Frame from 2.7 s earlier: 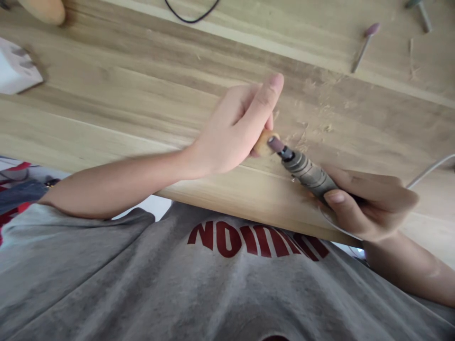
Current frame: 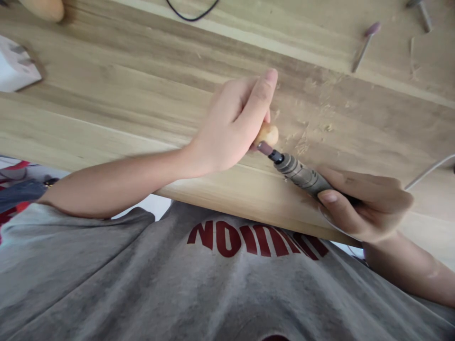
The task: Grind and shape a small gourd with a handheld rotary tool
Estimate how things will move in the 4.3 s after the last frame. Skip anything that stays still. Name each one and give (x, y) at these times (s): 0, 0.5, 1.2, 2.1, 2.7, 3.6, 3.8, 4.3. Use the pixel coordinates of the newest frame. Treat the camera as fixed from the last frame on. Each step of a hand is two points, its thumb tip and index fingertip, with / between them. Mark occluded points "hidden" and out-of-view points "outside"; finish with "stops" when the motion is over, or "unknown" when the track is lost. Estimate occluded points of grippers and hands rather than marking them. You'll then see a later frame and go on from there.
small tan gourd: (265, 134) (263, 138) (263, 137) (265, 134) (265, 134) (268, 112) (270, 109) (263, 116)
black handheld rotary tool: (311, 181) (319, 177) (315, 179) (312, 180) (312, 180) (380, 152) (402, 143) outside
left hand: (302, 51)/(267, 125) (306, 63)/(264, 129) (288, 67)/(263, 130) (286, 66)/(264, 128) (284, 64)/(264, 129) (300, 74)/(274, 105) (299, 66)/(298, 98) (317, 31)/(304, 100)

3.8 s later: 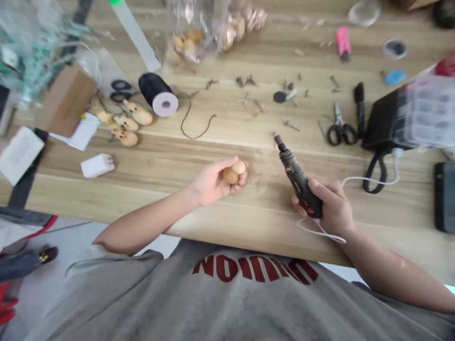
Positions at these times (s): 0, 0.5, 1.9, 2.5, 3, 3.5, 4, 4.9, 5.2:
small tan gourd: (234, 172) (230, 177) (256, 98) (257, 98) (258, 102) (260, 102) (259, 102) (257, 100) (257, 99)
black handheld rotary tool: (299, 181) (322, 173) (317, 123) (290, 127) stops
left hand: (241, 156)/(245, 167) (239, 151)/(244, 170) (255, 77)/(261, 89) (261, 59)/(264, 93) (263, 56)/(257, 101) (263, 63)/(263, 103) (262, 65)/(265, 103) (265, 82)/(264, 96) (265, 89)/(265, 94)
right hand: (306, 181)/(297, 203) (334, 169)/(306, 165) (324, 110)/(308, 131) (292, 129)/(279, 127) (290, 130)/(276, 129) (289, 131)/(275, 131) (290, 130)/(276, 128) stops

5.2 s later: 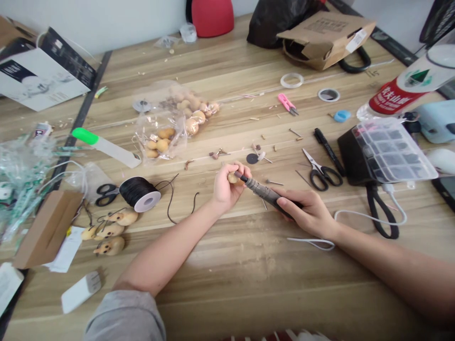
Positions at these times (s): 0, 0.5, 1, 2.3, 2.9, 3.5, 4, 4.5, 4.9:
small tan gourd: (233, 177) (234, 179) (234, 179) (234, 179) (234, 179) (235, 178) (233, 178) (228, 230) (258, 255)
black handheld rotary tool: (271, 196) (268, 198) (269, 197) (268, 198) (268, 198) (266, 200) (264, 199) (314, 282) (347, 316)
left hand: (238, 165)/(239, 175) (242, 170)/(237, 176) (241, 169)/(235, 176) (240, 169)/(234, 177) (241, 169)/(235, 177) (241, 168)/(235, 176) (238, 165)/(235, 175) (219, 208)/(227, 223) (250, 230)/(263, 247)
right hand: (275, 200)/(260, 194) (274, 202)/(260, 195) (274, 202)/(261, 195) (274, 202)/(261, 196) (274, 203)/(261, 197) (274, 203)/(260, 198) (275, 205)/(263, 204) (320, 280)/(312, 293) (374, 328)/(328, 320)

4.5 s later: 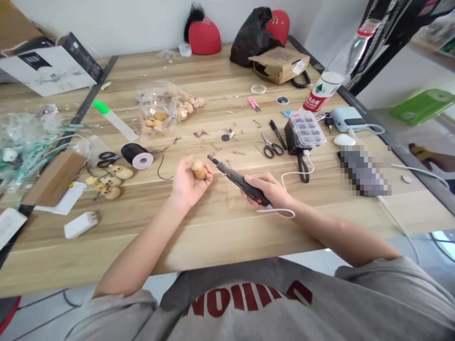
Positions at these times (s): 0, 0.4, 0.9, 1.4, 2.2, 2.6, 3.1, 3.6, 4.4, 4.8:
small tan gourd: (199, 170) (217, 184) (215, 199) (215, 199) stops
black handheld rotary tool: (242, 184) (259, 200) (256, 203) stops
left hand: (194, 156)/(198, 162) (213, 170)/(220, 177) (219, 179)/(224, 192) (218, 185)/(221, 190) stops
right hand: (242, 176)/(245, 196) (267, 197)/(252, 210) (262, 197)/(253, 212) (261, 197)/(251, 210) (255, 202)/(247, 210) stops

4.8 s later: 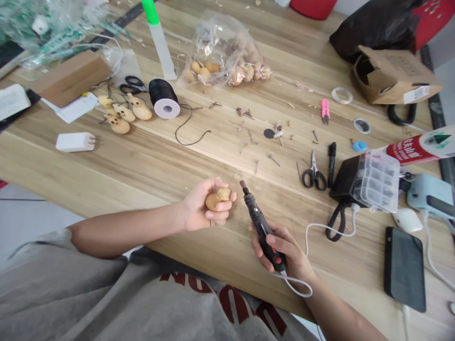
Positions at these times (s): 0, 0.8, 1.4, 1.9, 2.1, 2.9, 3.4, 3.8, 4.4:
black handheld rotary tool: (264, 231) (264, 230) (263, 230) (264, 231) (264, 229) (258, 230) (253, 232) stops
right hand: (265, 236)/(249, 232) (265, 236)/(249, 231) (265, 236)/(249, 232) (265, 235)/(249, 231) (265, 234)/(248, 229) (265, 239)/(250, 242) (257, 240)/(249, 249) stops

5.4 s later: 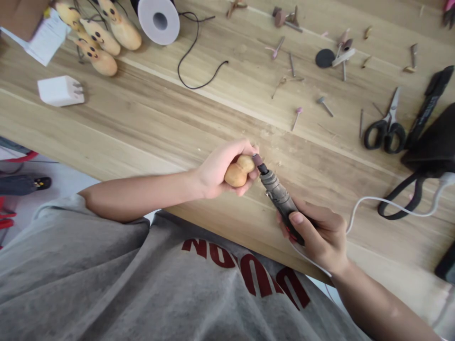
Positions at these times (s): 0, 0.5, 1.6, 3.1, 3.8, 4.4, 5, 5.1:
right hand: (286, 214)/(276, 224) (286, 215)/(271, 218) (286, 216)/(275, 222) (284, 216)/(267, 205) (284, 217)/(271, 220) (284, 216)/(268, 209) (285, 216)/(268, 203) (284, 217)/(267, 203)

